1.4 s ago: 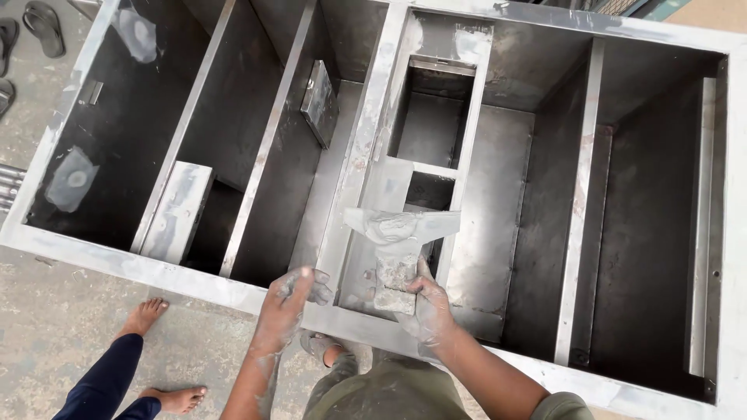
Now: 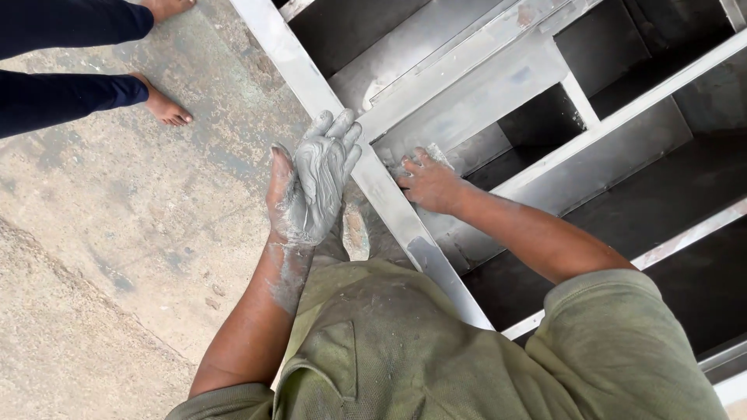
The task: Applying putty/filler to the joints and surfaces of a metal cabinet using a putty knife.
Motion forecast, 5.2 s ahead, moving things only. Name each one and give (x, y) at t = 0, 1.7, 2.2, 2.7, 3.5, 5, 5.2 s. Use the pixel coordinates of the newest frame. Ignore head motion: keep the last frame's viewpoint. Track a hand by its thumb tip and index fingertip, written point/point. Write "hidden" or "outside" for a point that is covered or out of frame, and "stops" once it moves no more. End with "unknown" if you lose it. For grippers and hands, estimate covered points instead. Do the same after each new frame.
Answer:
wide metal putty knife: (423, 163) (285, 165) (261, 179) (304, 187) (542, 216) (570, 201) (543, 201)
left hand: (269, 146)/(330, 113) (324, 206)/(321, 199) (298, 221)/(299, 208) (324, 238)/(324, 212) (512, 263)/(514, 241) (655, 28)/outside (603, 38)/(605, 41)

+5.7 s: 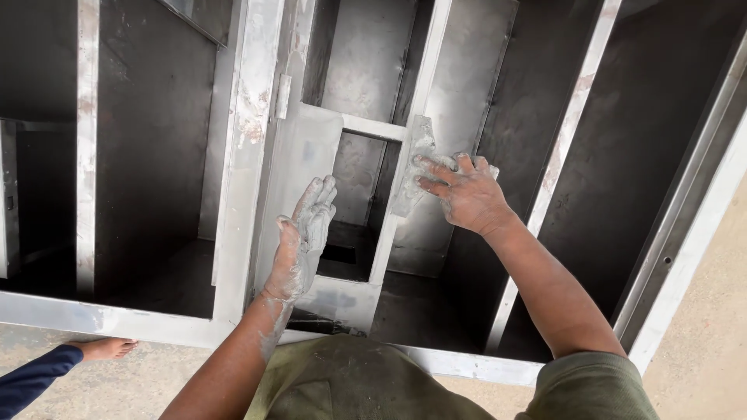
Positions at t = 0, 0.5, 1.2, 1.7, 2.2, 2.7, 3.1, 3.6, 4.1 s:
wide metal putty knife: (427, 167) (454, 165) (467, 127) (461, 129) (446, 172) (457, 74) (427, 161) (422, 236) (388, 213)
left hand: (280, 218)/(321, 181) (298, 190)/(336, 165) (310, 171)/(343, 155) (297, 171)/(332, 152) (292, 190)/(326, 173) (275, 216)/(307, 197) (272, 202)/(307, 185) (241, 195)/(283, 182) (245, 214)/(287, 196)
right hand: (450, 207)/(425, 186) (465, 196)/(442, 180) (479, 161)/(457, 142) (476, 157)/(454, 138) (458, 205)/(440, 182) (449, 96)/(445, 68) (421, 184)/(419, 158) (430, 277)/(417, 237) (420, 236)/(388, 217)

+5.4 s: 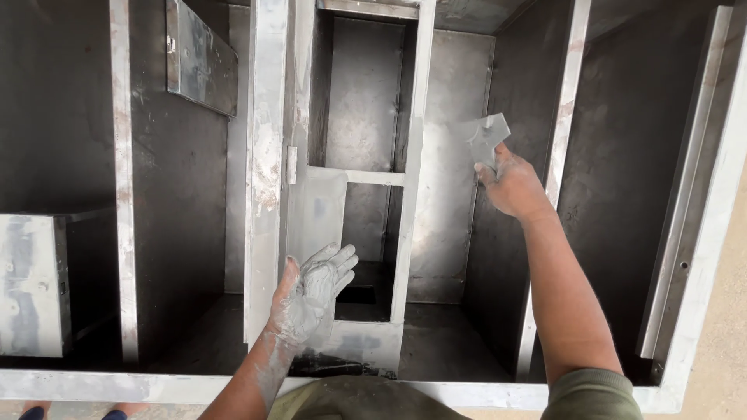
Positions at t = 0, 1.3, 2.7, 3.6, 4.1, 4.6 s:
wide metal putty knife: (483, 140) (460, 366) (406, 316) (406, 320) (399, 307) (416, 267)
left hand: (287, 255)/(339, 245) outside/(299, 408) outside outside/(300, 403) outside/(299, 403) outside/(290, 399)
right hand: (470, 164)/(484, 137) (477, 392)/(451, 359) (433, 338)/(408, 320) (441, 354)/(415, 335) (425, 332)/(400, 314) (428, 297)/(418, 262)

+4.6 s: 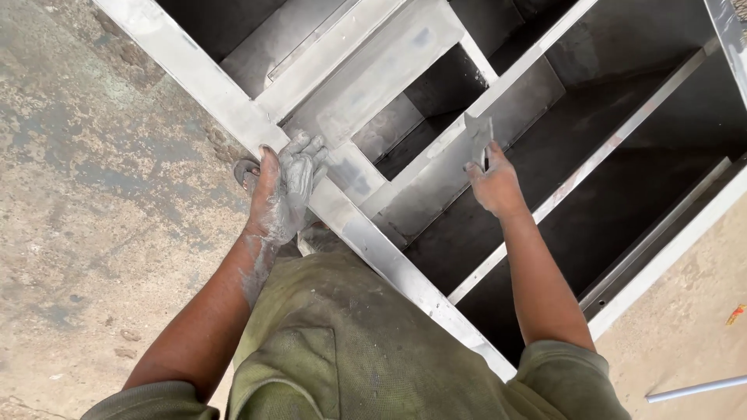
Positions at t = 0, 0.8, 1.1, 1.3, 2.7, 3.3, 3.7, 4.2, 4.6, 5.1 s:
wide metal putty knife: (480, 139) (451, 215) (527, 185) (495, 117) (627, 13) (612, 7) (627, 37) (644, 2) outside (587, 30)
left hand: (260, 153)/(307, 140) (426, 72)/(424, 66) (507, 46)/(506, 58) (546, 6)/(539, 31) outside outside outside outside outside outside
right hand: (467, 170)/(480, 139) (442, 233)/(443, 216) (529, 205)/(507, 186) (495, 136)/(477, 120) (623, 46)/(617, 19) (611, 40)/(600, 16) (631, 51)/(615, 38) (648, 18)/(627, 9) outside (587, 49)/(587, 41)

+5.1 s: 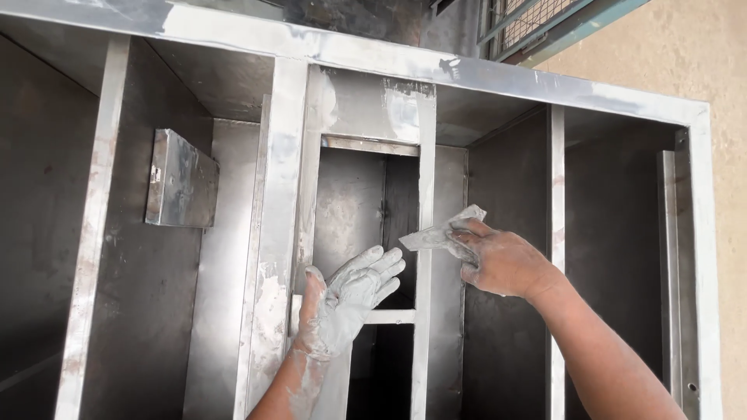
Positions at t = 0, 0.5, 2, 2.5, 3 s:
wide metal putty knife: (448, 237) (412, 206) (337, 156) (326, 104) (385, 182)
left hand: (303, 267)/(375, 247) (279, 317)/(343, 286) (227, 248)/(324, 195) (269, 238)/(343, 211) (250, 246)/(308, 203)
right hand: (465, 269)/(457, 239) (442, 224)/(415, 207) (368, 192)/(341, 166) (361, 133)/(333, 112) (410, 206)/(387, 176)

